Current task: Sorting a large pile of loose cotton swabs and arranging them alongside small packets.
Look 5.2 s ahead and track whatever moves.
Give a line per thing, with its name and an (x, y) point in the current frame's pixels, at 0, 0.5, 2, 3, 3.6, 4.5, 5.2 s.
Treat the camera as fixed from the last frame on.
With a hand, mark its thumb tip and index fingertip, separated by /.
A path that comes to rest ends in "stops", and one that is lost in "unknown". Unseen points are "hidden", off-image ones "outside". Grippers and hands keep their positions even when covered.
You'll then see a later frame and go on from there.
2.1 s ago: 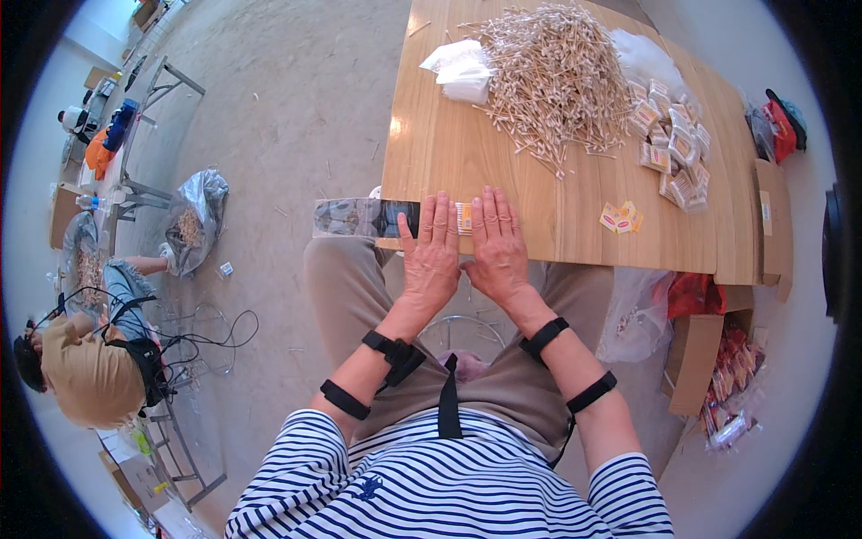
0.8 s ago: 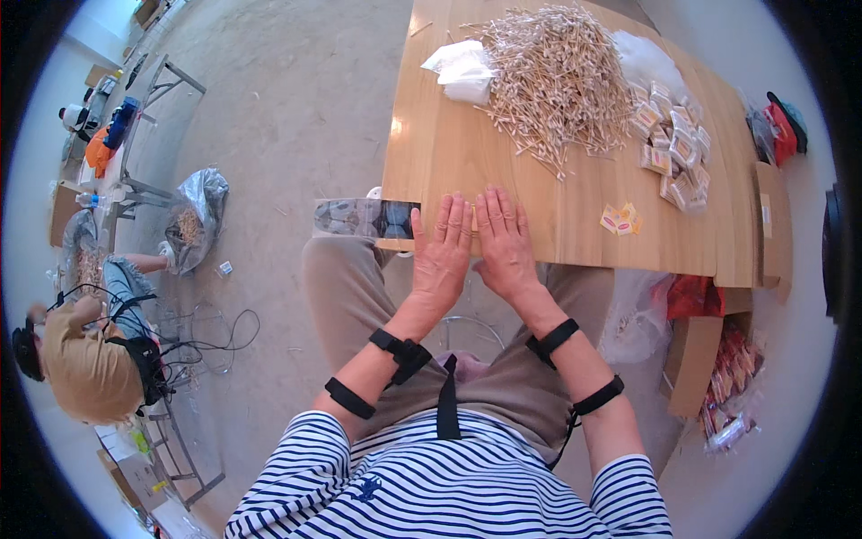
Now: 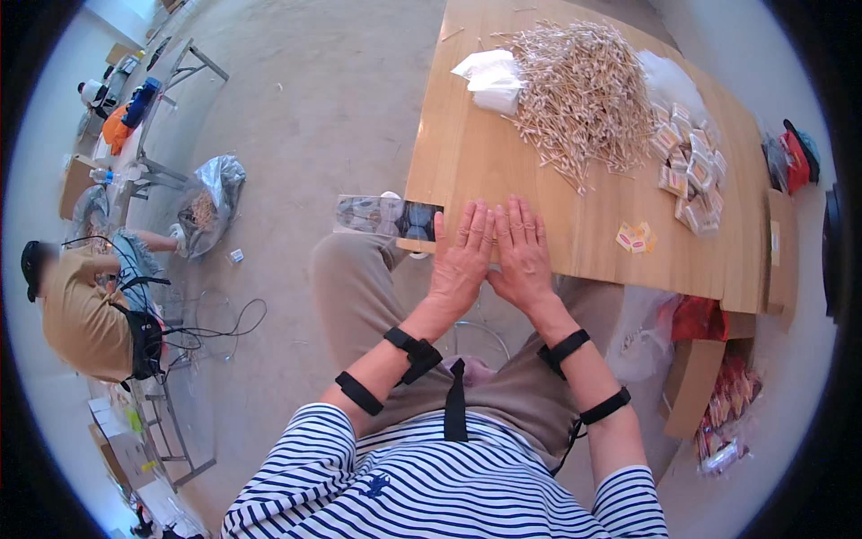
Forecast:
row of cotton swabs with yellow label: (493, 229) hidden hidden hidden (428, 224) (402, 216) (400, 218)
small clear plastic bag: (366, 214) (366, 214) (376, 215) (391, 222) (365, 216) (363, 213) (370, 218)

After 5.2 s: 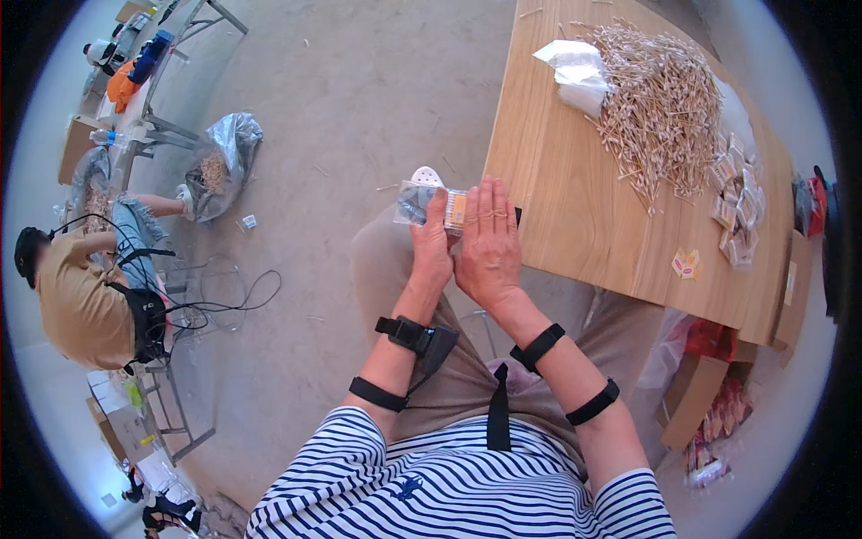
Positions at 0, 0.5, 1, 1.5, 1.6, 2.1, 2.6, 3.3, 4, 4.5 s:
left hand: (439, 191)/(444, 191) (454, 195)/(451, 191) (453, 193)/(449, 193) (455, 193)/(449, 191) (455, 194)/(450, 192) (456, 196)/(452, 189) (445, 194)/(448, 190) (427, 188)/(427, 185) (445, 244)/(450, 256) (541, 283)/(535, 271)
right hand: (465, 236)/(478, 190) (456, 234)/(472, 189) (471, 260)/(505, 193) unknown

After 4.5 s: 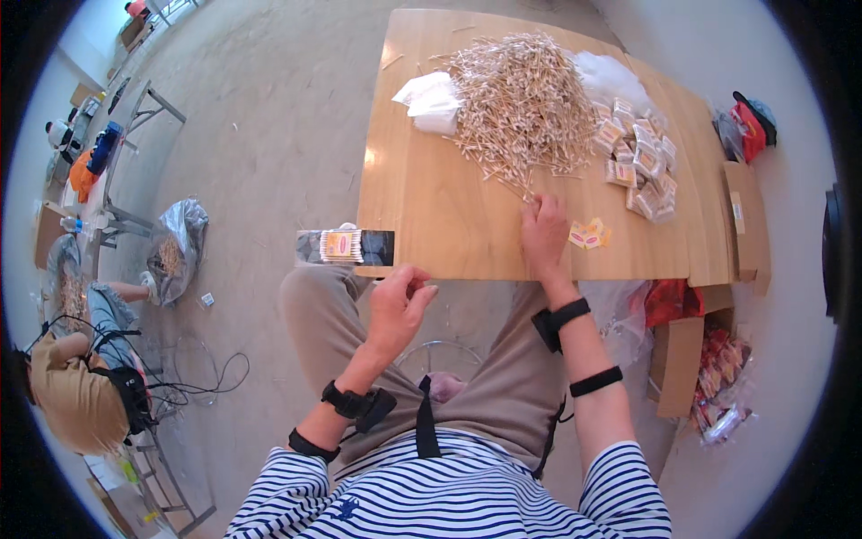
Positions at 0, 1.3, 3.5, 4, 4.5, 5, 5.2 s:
small bunch of cotton swabs: hidden (471, 239) hidden (461, 247) (457, 247) stops
left hand: (431, 290)/(423, 281) (469, 300)/(463, 245) unknown
right hand: (531, 207)/(536, 203) (511, 220)/(512, 214) (478, 235)/(477, 233) (509, 198)/(511, 187) (487, 218)/(491, 217) (475, 224)/(476, 224) (477, 225)/(478, 224)

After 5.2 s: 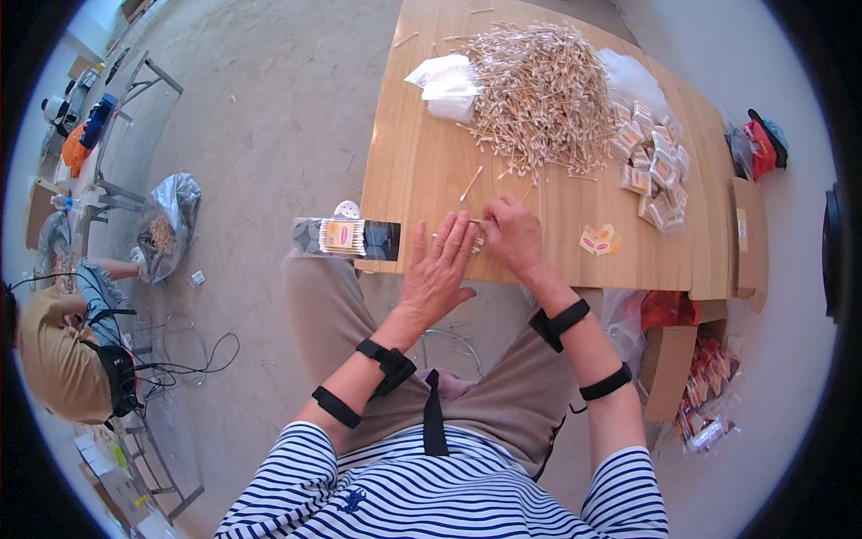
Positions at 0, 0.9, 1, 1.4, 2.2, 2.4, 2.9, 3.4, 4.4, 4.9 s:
single cotton swab: (470, 183) (471, 184) (475, 192) (482, 219) hidden hidden hidden hidden hidden hidden
right hand: (487, 220)/(488, 219) (482, 198)/(483, 191) (479, 196)/(482, 190) (528, 194)/(535, 197) (491, 197)/(493, 193) (507, 180)/(507, 172) (514, 188)/(521, 184) (528, 176)/(531, 178) (500, 216)/(503, 216) (517, 207)/(517, 205)

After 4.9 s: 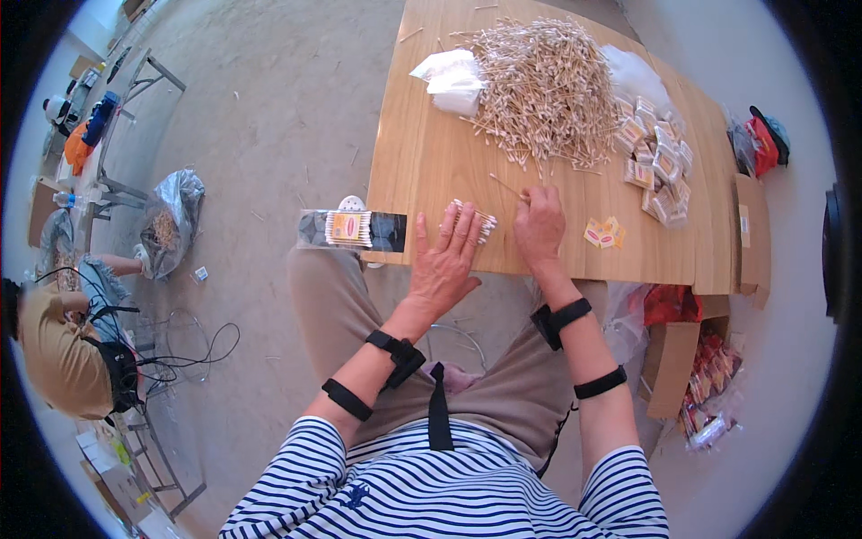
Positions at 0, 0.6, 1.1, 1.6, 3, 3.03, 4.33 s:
left hand: (475, 286)/(478, 217) (478, 285)/(475, 218) (463, 258)/(468, 219) (447, 284)/(433, 217) (444, 281)/(434, 233) (444, 280)/(434, 234) (454, 275)/(436, 225)
right hand: (522, 200)/(522, 199) (489, 227)/(484, 220) (490, 267)/(480, 214) (472, 270)/(478, 211) (461, 259)/(470, 207) stops

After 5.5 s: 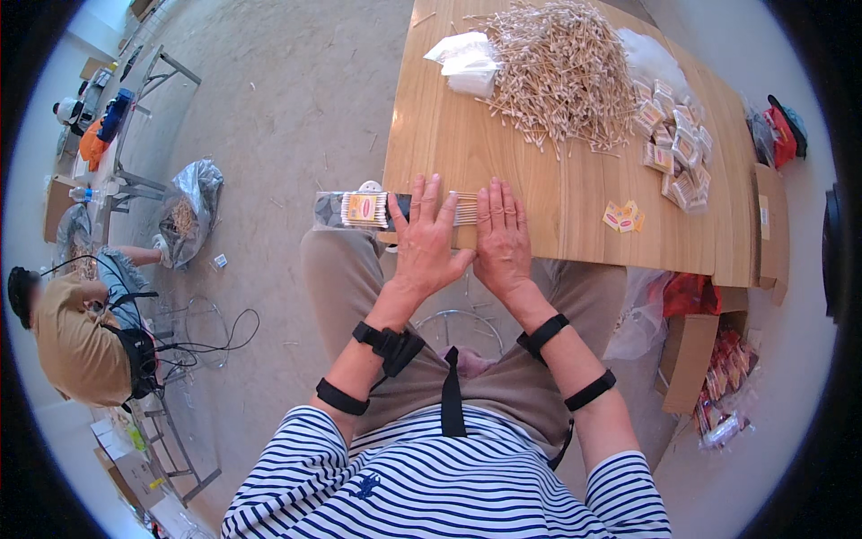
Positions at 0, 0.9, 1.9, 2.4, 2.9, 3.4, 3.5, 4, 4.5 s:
pair of cotton swabs: hidden hidden hidden hidden hidden hidden hidden (574, 160) (481, 169)
right hand: (481, 239)/(486, 190) (484, 234)/(486, 190) (484, 235)/(486, 190) (483, 235)/(485, 190) (476, 234)/(483, 192) (552, 156)/(561, 148) (554, 154)/(561, 147) (577, 161)/(580, 160) (497, 176)/(497, 176)

